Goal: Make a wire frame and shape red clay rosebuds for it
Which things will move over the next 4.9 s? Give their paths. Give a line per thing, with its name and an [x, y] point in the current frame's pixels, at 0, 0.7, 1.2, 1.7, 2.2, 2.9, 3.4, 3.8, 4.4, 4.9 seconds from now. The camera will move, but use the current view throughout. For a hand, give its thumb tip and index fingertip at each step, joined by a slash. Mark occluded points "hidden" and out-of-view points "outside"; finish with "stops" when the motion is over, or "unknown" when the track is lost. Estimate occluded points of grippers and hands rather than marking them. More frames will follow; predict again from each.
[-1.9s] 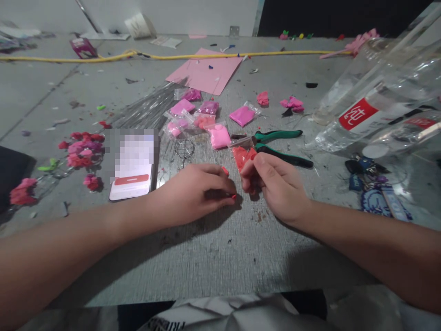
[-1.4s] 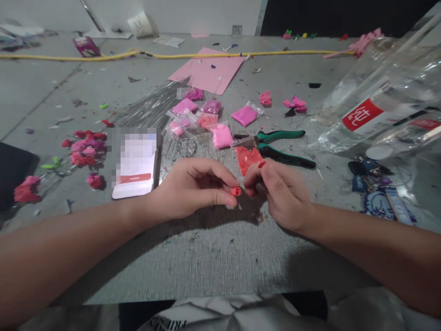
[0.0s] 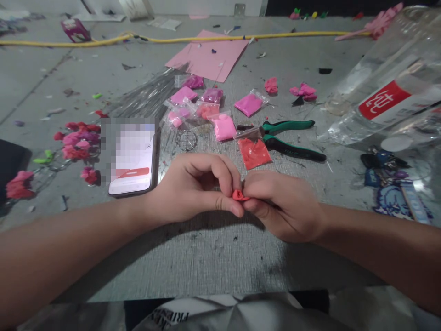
red clay rosebud: [237, 195] [247, 200] [250, 195] [253, 201] [254, 206] [251, 204] [249, 197] stops
left hand: [247, 216]/[224, 202] [244, 213]/[240, 200] [248, 206]/[247, 192] [249, 208]/[254, 194] [249, 209]/[261, 207] [250, 215]/[260, 206] [247, 200]/[260, 195] [247, 197]/[261, 196] [243, 206]/[260, 194] [245, 200]/[258, 196]
right hand: [244, 207]/[240, 210] [247, 216]/[248, 222] [249, 209]/[249, 213] [252, 213]/[261, 224] [254, 216]/[258, 221] [250, 216]/[260, 222] [251, 208]/[255, 212] [250, 205]/[255, 212] [252, 205]/[254, 209] [254, 200]/[256, 209]

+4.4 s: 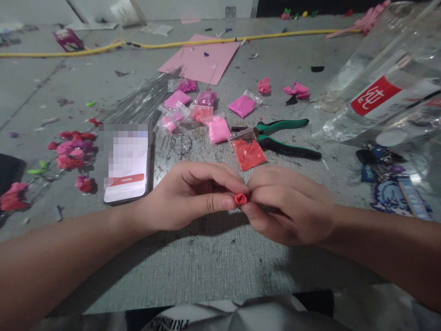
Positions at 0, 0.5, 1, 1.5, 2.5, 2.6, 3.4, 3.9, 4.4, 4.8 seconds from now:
small red clay lump: [224, 166] [224, 166] [224, 166] [225, 168] [231, 176] [232, 181] [229, 170] hidden hidden hidden
left hand: [237, 210]/[252, 198] [239, 204]/[251, 199] [236, 202]/[246, 203] [220, 173]/[225, 157] [233, 183]/[236, 177] [233, 187]/[237, 181] [231, 177]/[231, 172] [230, 179]/[231, 178] [235, 187]/[232, 191] [232, 187]/[228, 191]
right hand: [245, 209]/[248, 212] [248, 203]/[250, 212] [255, 163]/[257, 182] [253, 160]/[258, 181] [237, 182]/[241, 188] [239, 184]/[245, 190] [234, 170]/[242, 177] [237, 180]/[235, 183] [235, 194]/[227, 196] [236, 193]/[225, 191]

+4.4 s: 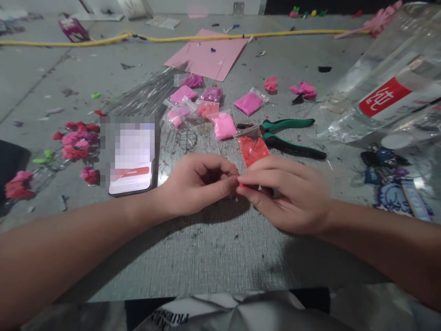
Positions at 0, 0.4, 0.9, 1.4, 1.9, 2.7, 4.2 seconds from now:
red clay rosebud: [241, 193] [241, 193] [241, 193] [241, 193] [241, 193] [241, 187] [241, 167]
red clay petal: [239, 183] [238, 186] [237, 190] [235, 194] [248, 165] hidden [258, 168]
left hand: [241, 182]/[237, 187] [238, 182]/[234, 186] [236, 198]/[234, 202] [234, 197]/[229, 202] [234, 177]/[233, 183] [240, 191]/[241, 189] [240, 173]/[239, 167]
right hand: [242, 189]/[234, 191] [242, 189]/[232, 185] [242, 198]/[235, 200] [235, 198]/[242, 193] [245, 163]/[243, 165] [260, 144]/[257, 160] [255, 167]/[248, 178]

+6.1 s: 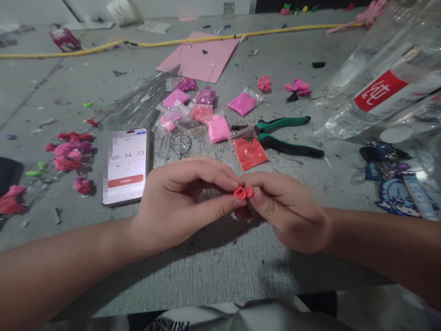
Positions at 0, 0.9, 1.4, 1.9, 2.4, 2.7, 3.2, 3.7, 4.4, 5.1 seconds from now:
left hand: [243, 208]/[245, 193] [250, 205]/[252, 194] [249, 199]/[256, 188] [242, 197]/[261, 184] [242, 203]/[264, 187] [239, 196]/[260, 185] [236, 191]/[245, 190] [215, 184]/[233, 174] [224, 175]/[233, 164] [225, 183]/[237, 179]
right hand: [243, 193]/[243, 216] [243, 194]/[241, 213] [240, 194]/[242, 212] [237, 198]/[237, 211] [240, 201]/[238, 211] [240, 194]/[238, 206] [261, 159]/[254, 177] [253, 156]/[255, 171] [238, 176]/[235, 175] [237, 182]/[241, 188]

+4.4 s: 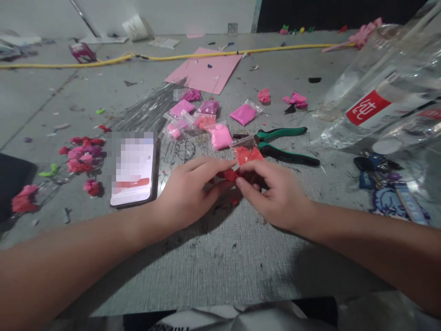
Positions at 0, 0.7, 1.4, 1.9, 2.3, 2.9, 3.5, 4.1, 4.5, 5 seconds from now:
red clay petal: hidden hidden hidden hidden [237, 171] [245, 192] [238, 199] [231, 206] [234, 204] [235, 196]
left hand: [226, 180]/[234, 170] [227, 187]/[238, 184] [223, 179]/[230, 169] [224, 179]/[229, 173] [227, 180]/[230, 173] [234, 181]/[234, 190] [236, 199]/[231, 204] [229, 208]/[220, 215] [235, 201]/[227, 211] [235, 197]/[229, 209]
right hand: [239, 181]/[236, 180] [238, 186]/[241, 193] [233, 182]/[236, 179] [235, 173]/[243, 182] [239, 170]/[236, 166] [236, 200]/[241, 197] [242, 200]/[220, 195] [232, 212]/[230, 212] [238, 211]/[238, 191] [236, 204]/[225, 195]

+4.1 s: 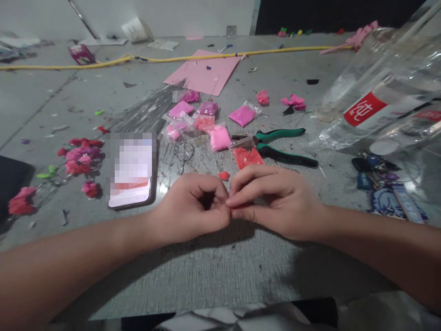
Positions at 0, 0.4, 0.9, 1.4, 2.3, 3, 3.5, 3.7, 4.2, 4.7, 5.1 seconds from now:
red clay rosebud: [232, 202] [232, 202] [232, 202] [232, 202] [233, 180] [229, 172] [232, 175] [232, 176] [235, 180] [238, 190] [236, 189]
red clay petal: [229, 208] [233, 206] [234, 197] [243, 187] [258, 168] [236, 181] [236, 180] [237, 180] hidden hidden hidden
left hand: [227, 209]/[218, 216] [233, 202]/[225, 213] [233, 198]/[228, 210] [225, 203]/[232, 196] [235, 187]/[238, 178] [233, 178]/[236, 173] [236, 182]/[239, 177] [237, 183]/[239, 177] [238, 187]/[246, 180] [236, 196]/[255, 181] [235, 194]/[252, 176]
right hand: [230, 214]/[228, 214] [237, 212]/[237, 193] [235, 205]/[223, 197] [240, 176]/[241, 175] [248, 171]/[242, 169] [240, 185]/[237, 182] [240, 184]/[237, 185] [239, 185]/[236, 184] [240, 188]/[239, 186] [240, 199]/[245, 200] [241, 196]/[239, 198]

